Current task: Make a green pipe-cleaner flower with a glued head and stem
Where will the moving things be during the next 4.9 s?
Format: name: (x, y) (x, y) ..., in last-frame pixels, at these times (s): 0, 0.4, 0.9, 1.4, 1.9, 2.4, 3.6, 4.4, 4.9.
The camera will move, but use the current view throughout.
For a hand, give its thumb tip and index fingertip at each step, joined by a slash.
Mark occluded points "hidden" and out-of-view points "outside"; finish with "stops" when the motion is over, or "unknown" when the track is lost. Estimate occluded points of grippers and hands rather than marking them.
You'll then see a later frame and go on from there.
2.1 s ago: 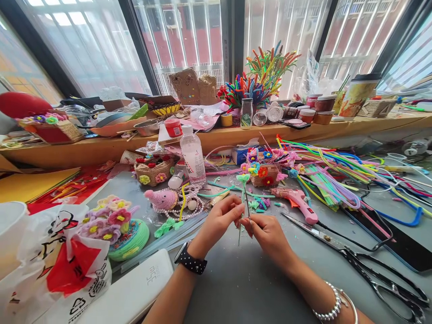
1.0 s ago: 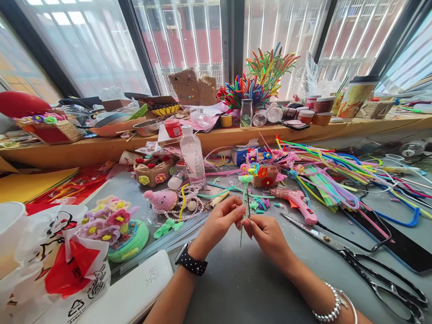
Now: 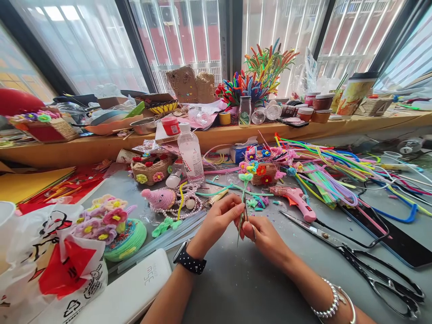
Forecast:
green pipe-cleaner flower with stem: (243, 201) (239, 199) (241, 200) (241, 202) (241, 201) (240, 199) (239, 200) (240, 200) (247, 210)
small metal scissors: (244, 217) (244, 214) (246, 214) (246, 213) (245, 213) (243, 217) (243, 213) (254, 204) (267, 202)
left hand: (245, 205)/(241, 214) (243, 204)/(238, 213) (243, 203)/(239, 213) (245, 206)/(241, 214) (245, 205)/(240, 215) (243, 203)/(238, 212) (244, 204)/(240, 212) (242, 203)/(242, 216) (250, 213)/(245, 226)
right hand: (244, 221)/(247, 240) (238, 220)/(249, 239) (244, 222)/(248, 239) (242, 220)/(246, 238) (239, 218)/(246, 238) (242, 223)/(246, 242) (237, 219)/(249, 238) (248, 209)/(246, 227) (251, 205)/(250, 210)

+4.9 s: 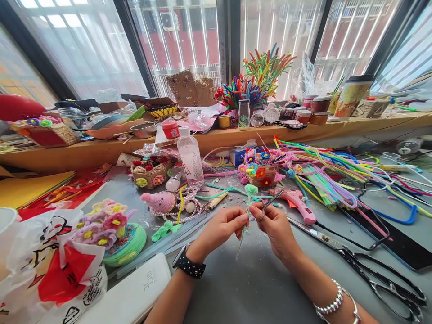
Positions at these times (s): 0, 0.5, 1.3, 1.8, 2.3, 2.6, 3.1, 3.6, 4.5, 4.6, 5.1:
green pipe-cleaner flower with stem: (247, 213) (253, 208) (245, 204) (241, 204) (240, 203) stops
small metal scissors: (267, 205) (272, 204) (244, 219) (244, 221) stops
left hand: (250, 217)/(245, 230) (251, 217)/(248, 224) (244, 210)/(242, 219) (243, 207)/(240, 217) (243, 209)/(238, 217) (242, 208)/(237, 217) stops
right hand: (251, 208)/(250, 213) (258, 202)/(255, 207) (244, 227)/(239, 245) (234, 228)/(242, 245) (242, 230)/(240, 252) (239, 231)/(242, 252) (236, 228)/(247, 250) (243, 232)/(244, 254) (240, 231)/(245, 253) stops

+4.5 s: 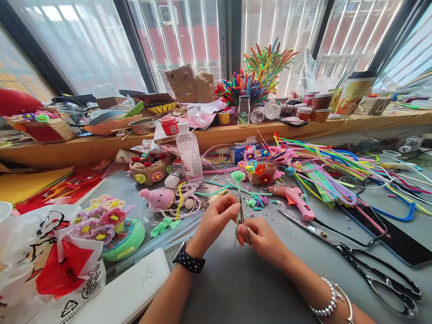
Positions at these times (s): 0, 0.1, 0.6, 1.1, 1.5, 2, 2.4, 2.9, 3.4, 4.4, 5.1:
green pipe-cleaner flower with stem: (238, 200) (237, 199) (236, 198) (238, 201) (239, 199) (234, 193) (224, 194) (224, 193) (223, 192) (216, 191) (221, 192)
small metal scissors: (242, 221) (241, 220) (241, 218) (242, 220) (242, 217) (246, 211) (246, 218) (234, 227) (231, 231) (234, 222) (231, 227)
left hand: (240, 205)/(235, 215) (240, 206)/(235, 216) (238, 204)/(233, 215) (242, 209)/(237, 218) (241, 207)/(236, 216) (238, 199)/(236, 204) (227, 193)/(230, 194) (224, 192)/(225, 197) (223, 192)/(226, 195) (216, 188)/(221, 185) (221, 190)/(226, 189)
right hand: (238, 227)/(243, 249) (236, 226)/(244, 248) (237, 224)/(245, 247) (239, 226)/(244, 247) (237, 222)/(244, 245) (235, 219)/(236, 235) (233, 223)/(233, 237) (233, 242)/(229, 258) (232, 248)/(228, 265) (233, 234)/(235, 256) (222, 243)/(239, 256)

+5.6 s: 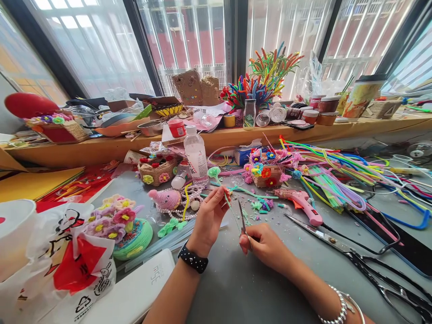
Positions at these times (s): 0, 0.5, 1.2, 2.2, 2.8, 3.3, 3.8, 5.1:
green pipe-cleaner flower with stem: (225, 193) (229, 196) (229, 197) (237, 192) (250, 197) (242, 194) (257, 213) (245, 193)
small metal scissors: (243, 226) (241, 230) (252, 220) (262, 212) (251, 221) (255, 212) (271, 206) (249, 221)
left hand: (223, 190)/(227, 192) (228, 192)/(232, 193) (229, 193)/(231, 198) (245, 202)/(247, 201) (250, 208)/(252, 216) (247, 205)/(248, 211) (259, 223)/(255, 231) (250, 215)/(243, 219)
right hand: (236, 237)/(247, 257) (232, 241)/(250, 258) (244, 228)/(245, 245) (247, 217)/(247, 227) (246, 230)/(239, 251) (247, 217)/(244, 230) (258, 207)/(258, 212) (247, 230)/(246, 246)

